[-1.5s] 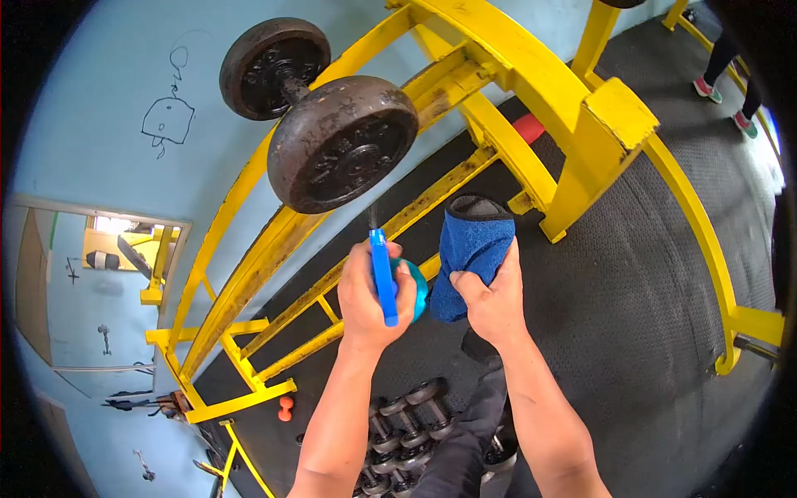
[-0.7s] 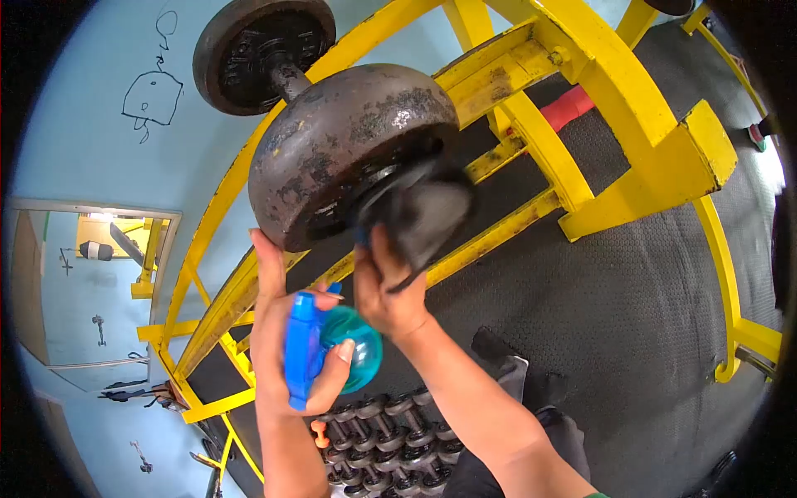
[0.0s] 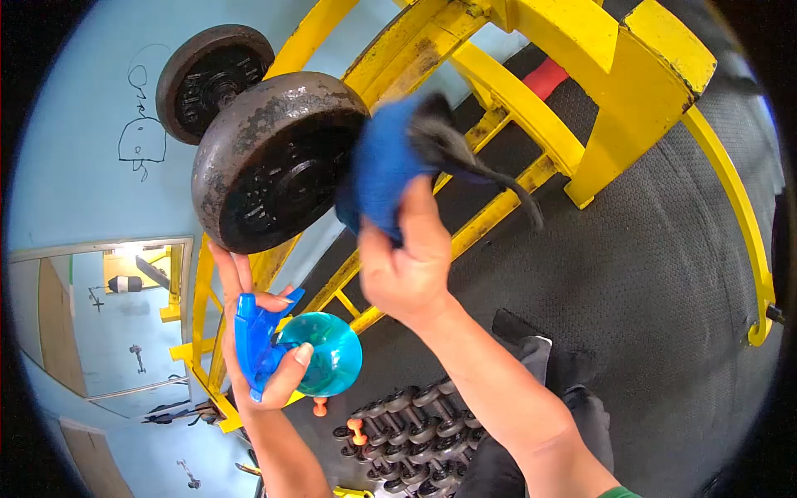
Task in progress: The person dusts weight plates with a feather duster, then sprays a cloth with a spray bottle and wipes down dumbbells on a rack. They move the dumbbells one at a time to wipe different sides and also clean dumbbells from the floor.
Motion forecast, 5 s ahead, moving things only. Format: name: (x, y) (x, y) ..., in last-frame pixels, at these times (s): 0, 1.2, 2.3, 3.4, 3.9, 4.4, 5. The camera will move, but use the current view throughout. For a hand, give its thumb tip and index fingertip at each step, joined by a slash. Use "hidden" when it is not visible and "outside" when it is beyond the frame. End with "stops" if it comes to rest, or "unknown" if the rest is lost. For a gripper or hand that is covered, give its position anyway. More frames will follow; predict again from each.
teal spray bottle with blue trigger: (299, 352) (261, 356) (130, 333) (117, 293) (97, 260) (98, 262) (114, 296)
blue and black cloth: (405, 162) (231, 90) (211, 146) (230, 169) (238, 135) (254, 74) (162, 101)
left hand: (307, 347)/(274, 303) (274, 367)/(253, 303) (123, 338)/(131, 277) (111, 291)/(136, 224) (89, 254)/(116, 209) (92, 252)/(107, 204) (107, 283)/(114, 241)
right hand: (364, 231)/(378, 167) (227, 122)/(237, 106) (202, 128)/(226, 120) (202, 212)/(227, 211) (224, 125)/(256, 83) (251, 48)/(246, 60) (169, 159)/(167, 149)

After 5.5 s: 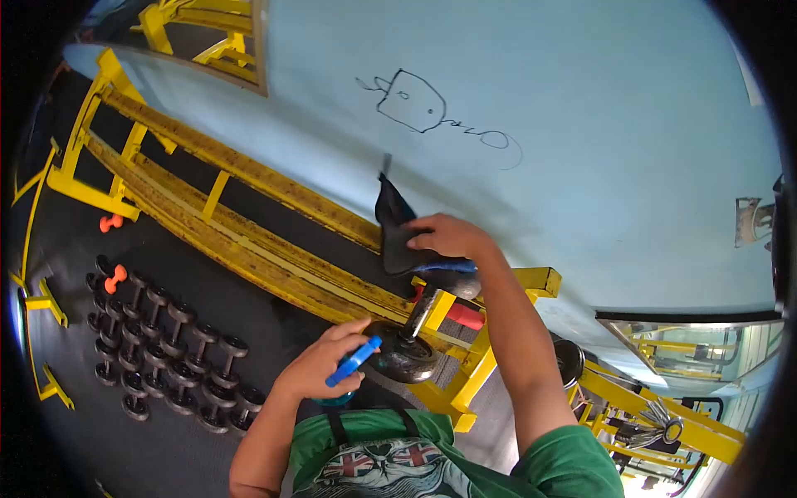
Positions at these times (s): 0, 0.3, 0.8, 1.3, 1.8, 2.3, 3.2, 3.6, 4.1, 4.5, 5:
teal spray bottle with blue trigger: (347, 371) (383, 389) (400, 392) (413, 380) (398, 406) (342, 459) (239, 493) (215, 467) (200, 465) (202, 478) (177, 493)
blue and black cloth: (406, 239) (472, 266) (479, 274) (477, 295) (453, 275) (467, 347) (215, 454) (198, 444) (196, 443) (195, 454) (163, 459)
large worn black dumbbell: (247, 412) (247, 412) (247, 412) (247, 412) (247, 412) (247, 412) (247, 412) (247, 412) (225, 405) (220, 410) (225, 472)
left hand: (361, 378)/(372, 348) (394, 401)/(407, 372) (410, 402)/(422, 371) (423, 386)/(431, 355) (407, 413)/(416, 381) (352, 461)/(357, 435) (244, 492)/(232, 474) (219, 465)/(208, 456) (205, 467)/(199, 457) (205, 486)/(206, 480) (181, 497)/(167, 479)
right hand: (417, 241)/(410, 226) (471, 271)/(466, 267) (479, 272)/(472, 275) (474, 289)/(478, 277) (453, 294)/(467, 280) (468, 345)/(472, 331) (220, 450)/(224, 451) (210, 421)/(213, 421) (217, 399)/(219, 400) (213, 401)/(215, 405) (220, 462)/(224, 468)

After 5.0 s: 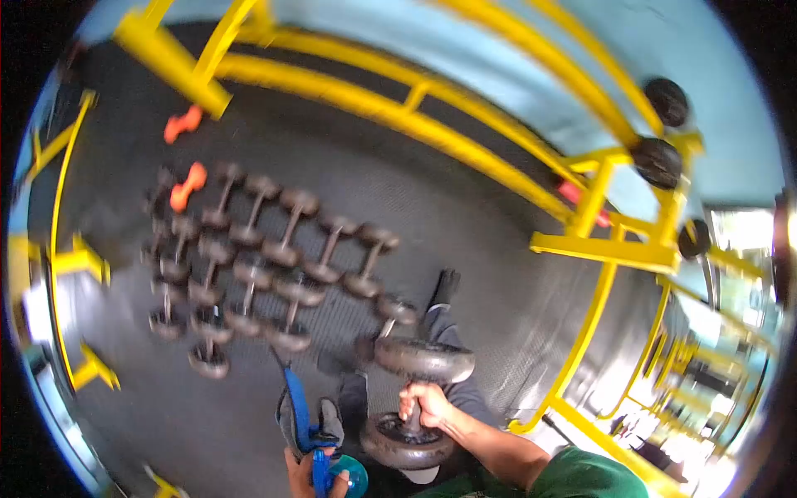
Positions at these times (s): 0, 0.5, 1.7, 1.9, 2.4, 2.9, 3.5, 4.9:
teal spray bottle with blue trigger: (339, 476) (691, 293) (686, 180) (688, 182) (684, 178) (674, 172) (712, 190) (697, 227)
blue and black cloth: (303, 415) (692, 229) (666, 147) (666, 147) (664, 144) (654, 139) (700, 163) (689, 196)
large worn black dumbbell: (415, 405) (642, 337) (697, 180) (692, 177) (687, 176) (677, 173) (682, 167) (682, 167)
left hand: (344, 482)/(314, 454) (683, 304)/(698, 243) (684, 200)/(676, 143) (686, 201)/(678, 147) (684, 198)/(674, 143) (677, 193)/(659, 133) (710, 205)/(704, 159) (694, 227)/(692, 204)
right hand: (404, 391)/(412, 398) (642, 315)/(638, 318) (691, 166)/(693, 169) (686, 163)/(688, 166) (679, 161)/(682, 165) (670, 158)/(671, 161) (718, 201)/(717, 195) (683, 192)/(699, 187)

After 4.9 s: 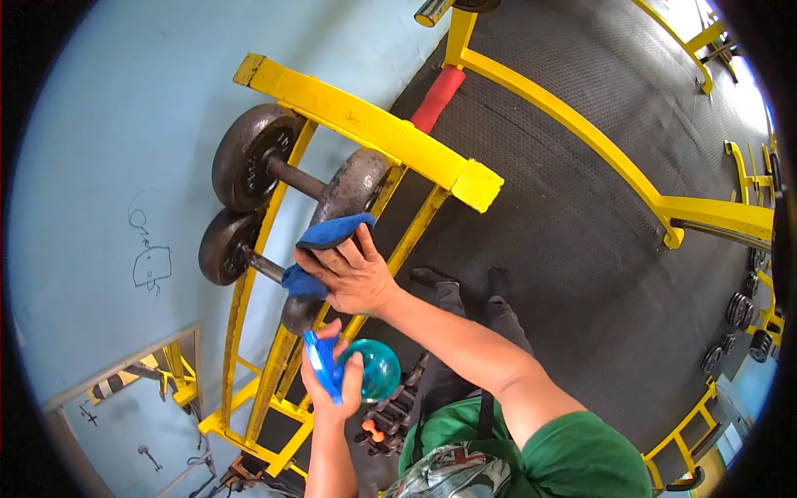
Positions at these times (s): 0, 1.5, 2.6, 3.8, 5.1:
teal spray bottle with blue trigger: (354, 370) (366, 382) (302, 376) (262, 306) (213, 328)
blue and black cloth: (327, 245) (350, 267) (288, 241) (329, 200) (270, 219)
left hand: (357, 356)/(331, 328) (372, 376)/(350, 341) (310, 369)/(287, 334) (265, 292)/(264, 267) (218, 312)/(209, 285)
right hand: (325, 286)/(300, 254) (366, 229)/(346, 233) (292, 241)/(305, 215) (331, 172)/(336, 166) (259, 189)/(258, 194)

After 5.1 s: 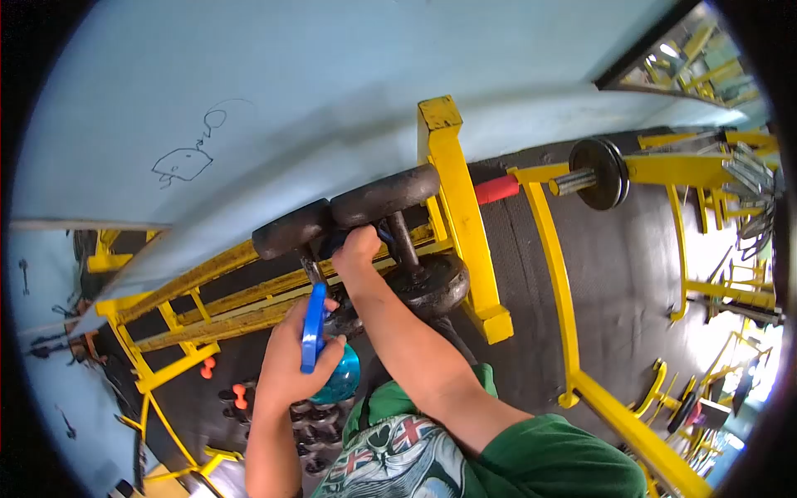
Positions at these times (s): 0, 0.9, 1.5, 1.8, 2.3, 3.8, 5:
teal spray bottle with blue trigger: (325, 352) (346, 356) (363, 286) (313, 301) (360, 251) (363, 402) (340, 471)
blue and black cloth: (355, 242) (474, 186) (396, 159) (350, 187) (348, 175) (379, 329) (325, 458)
left hand: (342, 345)/(331, 310) (363, 353)/(357, 316) (380, 288)/(369, 252) (325, 293)/(311, 264) (373, 253)/(360, 226) (375, 408)/(337, 358) (341, 466)/(322, 463)
right hand: (365, 213)/(357, 210) (479, 175)/(466, 171) (388, 188)/(392, 158) (337, 219)/(323, 193) (348, 180)/(377, 190) (385, 332)/(379, 304) (321, 430)/(323, 425)

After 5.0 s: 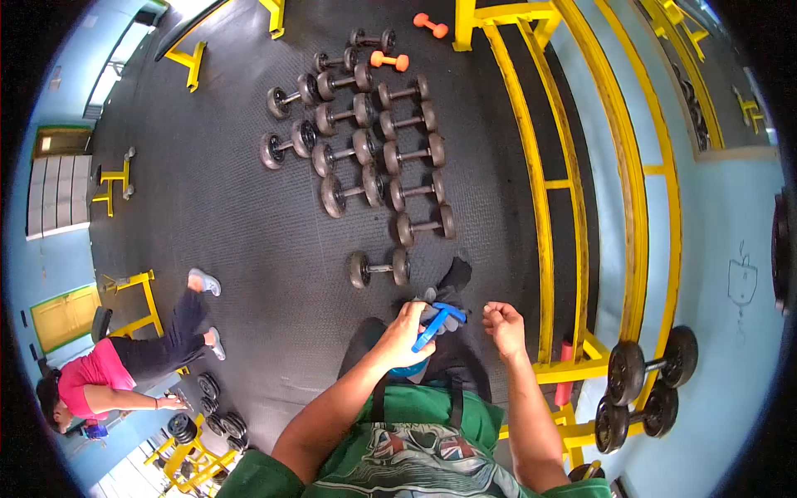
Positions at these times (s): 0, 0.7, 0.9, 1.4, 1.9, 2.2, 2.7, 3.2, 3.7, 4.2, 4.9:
teal spray bottle with blue trigger: (421, 342) (343, 256) (326, 245) (310, 233) (292, 252) (297, 239) (429, 280) (515, 329) (520, 343) (492, 347) (521, 350)
blue and black cloth: (441, 315) (347, 226) (330, 220) (317, 220) (296, 233) (306, 215) (450, 259) (529, 320) (529, 331) (509, 334) (539, 335)
large worn black dumbbell: (352, 190) (352, 190) (352, 190) (355, 193) (349, 201) (363, 239) (480, 304) (562, 346) (561, 349) (568, 348) (567, 357)
left hand: (432, 344)/(425, 305) (349, 255)/(334, 236) (331, 244)/(320, 233) (317, 234)/(306, 228) (286, 250)/(270, 237) (296, 236)/(283, 218) (432, 281)/(434, 260) (514, 336)/(519, 314) (517, 348)/(522, 328) (491, 355)/(499, 331) (525, 356)/(528, 332)
right hand: (486, 309)/(486, 307) (366, 214)/(369, 217) (353, 201)/(355, 205) (361, 183)/(358, 186) (353, 195)/(352, 197) (359, 236)/(357, 242) (480, 296)/(476, 297) (567, 341)/(565, 343) (566, 341)/(563, 345) (560, 343)/(567, 350) (549, 361)/(561, 362)

